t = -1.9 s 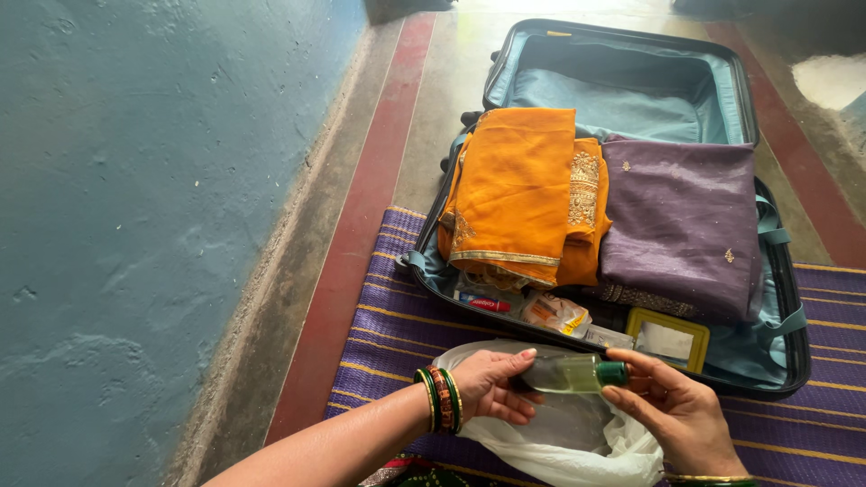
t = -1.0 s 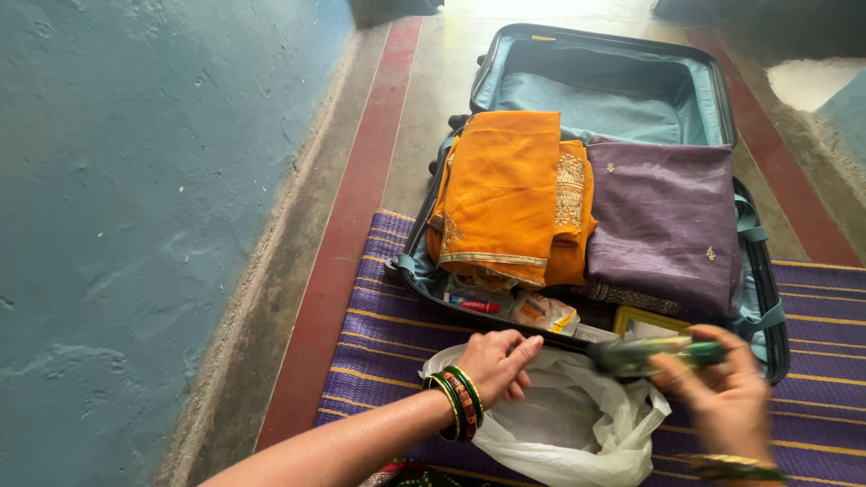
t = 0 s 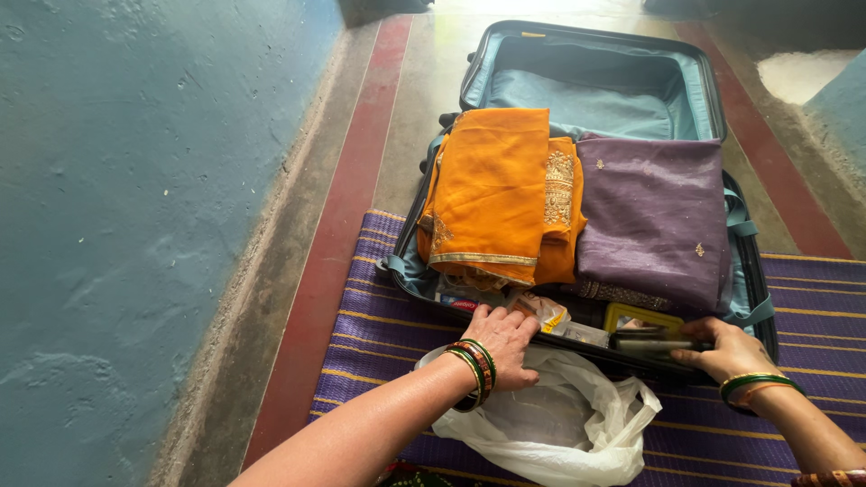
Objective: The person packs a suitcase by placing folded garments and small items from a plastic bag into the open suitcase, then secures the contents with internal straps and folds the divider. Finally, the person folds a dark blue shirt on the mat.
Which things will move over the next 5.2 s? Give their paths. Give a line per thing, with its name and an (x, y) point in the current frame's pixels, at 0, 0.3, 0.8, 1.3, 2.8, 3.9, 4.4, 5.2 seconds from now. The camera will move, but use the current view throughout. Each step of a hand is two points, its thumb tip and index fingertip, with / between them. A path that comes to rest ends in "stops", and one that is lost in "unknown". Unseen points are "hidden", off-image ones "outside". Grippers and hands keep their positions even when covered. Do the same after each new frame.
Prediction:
white plastic bag: (544, 413) (544, 413) (544, 413) (477, 418) (277, 335) stops
blue strap with buckle: (758, 311) (758, 311) (758, 311) (758, 311) (758, 311) (758, 311) (758, 311) (797, 267)
left hand: (533, 379)/(530, 326) (533, 378)/(529, 327) (541, 378)/(536, 322) (458, 485)/(495, 369) (542, 333)/(503, 335) (515, 331)/(499, 336) (513, 324)/(505, 327) (521, 325)/(509, 327)
right hand: (673, 356)/(688, 331) (672, 359)/(681, 335) (630, 386)/(642, 366) (518, 424)/(506, 391) (602, 384)/(600, 376) (684, 407)/(674, 382) (747, 376)/(797, 341) (794, 289)/(759, 299)

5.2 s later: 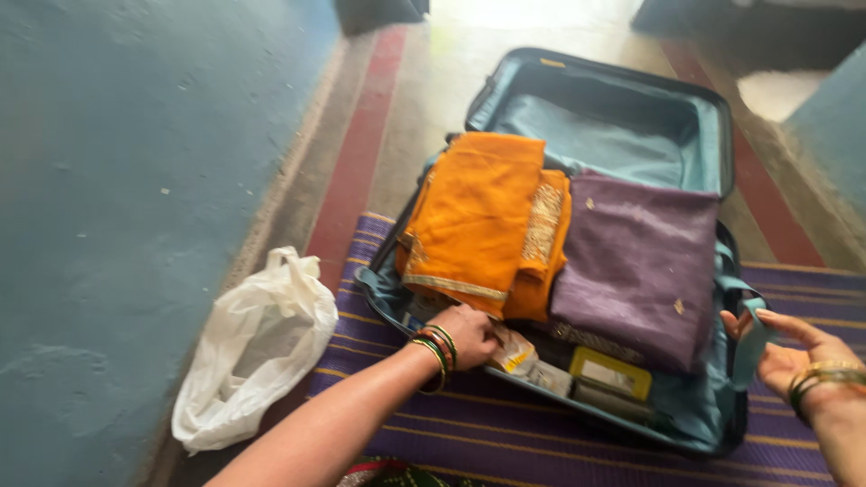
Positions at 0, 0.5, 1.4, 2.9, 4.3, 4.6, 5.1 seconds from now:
blue strap with buckle: (748, 338) (741, 267) (597, 156) (637, 219) (589, 223) (591, 229) (585, 258)
blue strap with buckle: (365, 277) (368, 264) (364, 264) (422, 160) (448, 167) (439, 169) (457, 195)
left hand: (495, 341)/(483, 341) (368, 240)/(360, 248) (367, 265)/(353, 268) (424, 196)/(415, 187) (507, 225)/(498, 205) (475, 190)/(475, 185) (479, 209)/(468, 212)
right hand: (764, 314)/(731, 320) (692, 239)/(708, 219) (603, 226)/(602, 220) (637, 245)/(643, 219) (484, 226)/(487, 192) (503, 215)/(494, 213) (574, 213)/(562, 208)

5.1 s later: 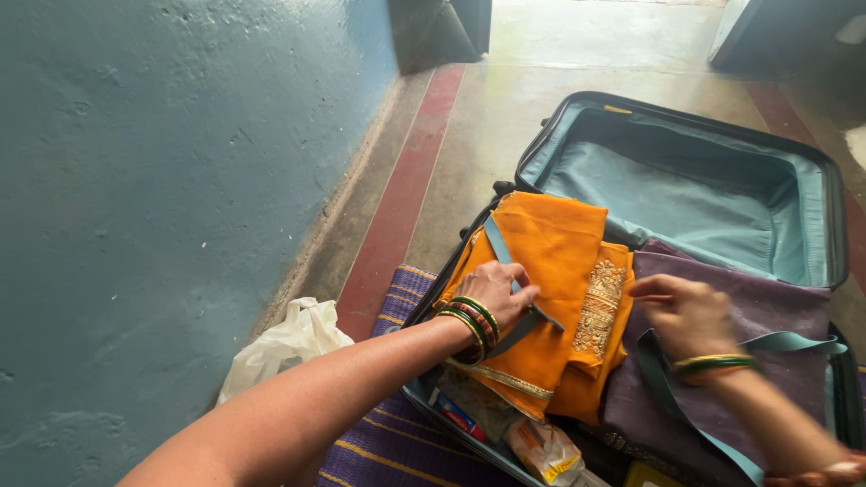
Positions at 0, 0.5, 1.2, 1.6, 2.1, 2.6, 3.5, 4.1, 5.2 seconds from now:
blue strap with buckle: (656, 354) (657, 357) (701, 323) (697, 352) (704, 345) (671, 344) (658, 353) (682, 354) (679, 351)
blue strap with buckle: (511, 275) (517, 269) (501, 257) (499, 263) (499, 263) (504, 266) (515, 273) (518, 273) (523, 280)
left hand: (534, 289)/(521, 289) (549, 315)/(556, 295) (560, 289)/(549, 288) (556, 284)/(539, 293) (558, 279)/(550, 296) (552, 280)/(552, 292) (569, 297)/(569, 312) (545, 319)/(572, 310) (553, 303)/(541, 309)
right hand: (646, 300)/(630, 291) (668, 357)/(636, 336) (646, 279)/(647, 300) (622, 325)/(618, 297) (636, 319)/(644, 322) (630, 300)/(619, 302) (611, 303)/(600, 306) (636, 317)/(639, 305) (628, 327)/(625, 309)

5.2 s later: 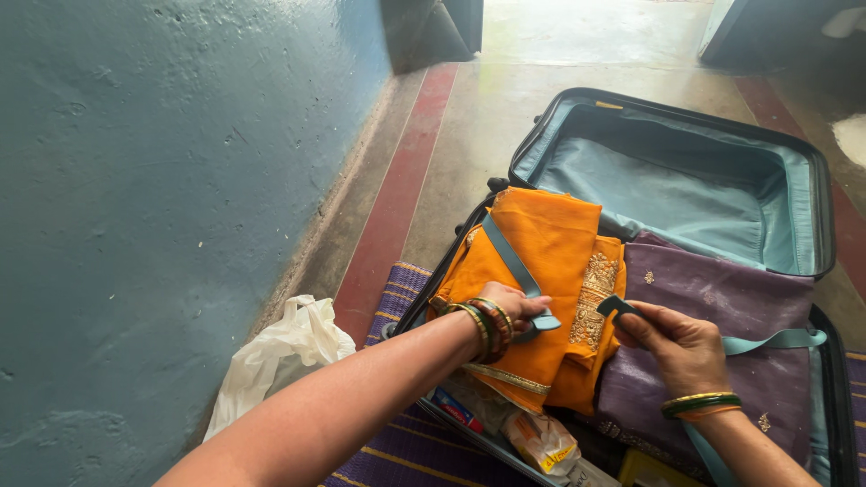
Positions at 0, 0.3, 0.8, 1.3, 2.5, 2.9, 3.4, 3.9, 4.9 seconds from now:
suitcase with light blue lining: (636, 292) (636, 292) (636, 292) (636, 292) (636, 292) (636, 292) (636, 292) (636, 292) (637, 314)
blue strap with buckle: (677, 346) (663, 342) (643, 343) (647, 340) (650, 345) (655, 346) (672, 339) (703, 371) (766, 430)
blue strap with buckle: (522, 277) (525, 276) (524, 276) (525, 275) (527, 284) (530, 281) (533, 294) (552, 322) (659, 252)
left hand: (552, 300)/(540, 306) (550, 298)/(545, 306) (556, 307)/(558, 312) (553, 301)/(556, 306) (561, 317)/(563, 316) (560, 316)/(550, 320) (519, 336)/(518, 329) (443, 341)/(445, 332) (485, 427)/(467, 441)
right hand: (626, 322)/(623, 305) (614, 315)/(608, 299) (592, 316)/(581, 300) (581, 319)/(571, 301) (592, 340)/(585, 331) (604, 339)/(600, 325) (729, 383)/(696, 320) (790, 448)/(781, 373) (802, 455)/(843, 441)

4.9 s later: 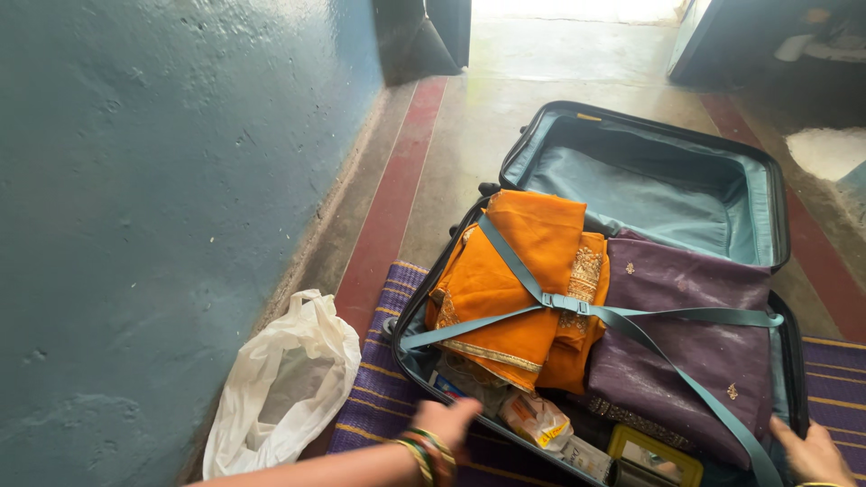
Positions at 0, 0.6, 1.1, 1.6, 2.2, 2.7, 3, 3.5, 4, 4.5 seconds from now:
suitcase with light blue lining: (609, 295) (621, 288) (638, 285) (634, 270) (668, 281) (660, 285) (634, 286) (592, 275) (589, 257) (584, 239)
left hand: (474, 403)/(457, 419) (462, 351)/(464, 364) (463, 361)/(444, 345) (415, 236)/(400, 233) (673, 389)/(645, 322) (615, 411)/(641, 398) (514, 384)/(554, 371) (435, 285)/(439, 266) (500, 295)/(442, 312) (479, 271)/(440, 284)
right hand: (757, 419)/(792, 406) (753, 450)/(777, 438) (733, 465)/(777, 463) (598, 438)/(622, 447) (740, 397)/(761, 342) (750, 415)/(779, 416) (675, 430)/(712, 436) (468, 371)/(505, 397) (722, 296)/(747, 271) (721, 259)/(746, 225)

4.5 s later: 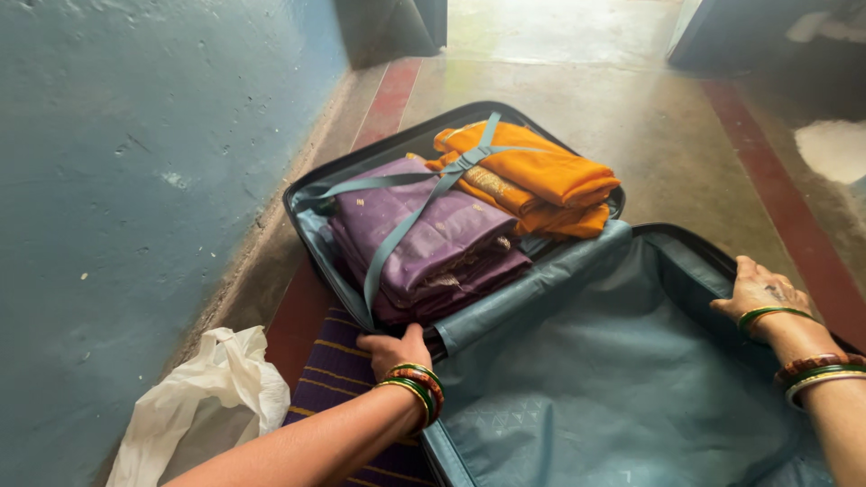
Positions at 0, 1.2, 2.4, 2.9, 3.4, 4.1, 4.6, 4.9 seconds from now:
suitcase with light blue lining: (541, 291) (533, 277) (536, 275) (528, 276) (533, 265) (532, 265) (524, 264) (534, 264)
left hand: (418, 329)/(374, 344) (431, 233)/(412, 232) (434, 240)/(422, 241) (448, 261)/(443, 242) (499, 205)/(499, 200) (477, 191)/(466, 176) (441, 245)/(417, 244) (459, 242)/(432, 243)
right hand: (711, 302)/(742, 261) (627, 272)/(653, 284) (614, 277)/(621, 273) (597, 303)/(599, 296) (519, 276)/(541, 262) (507, 292)/(530, 256) (511, 291)/(539, 254) (513, 290)/(544, 253)

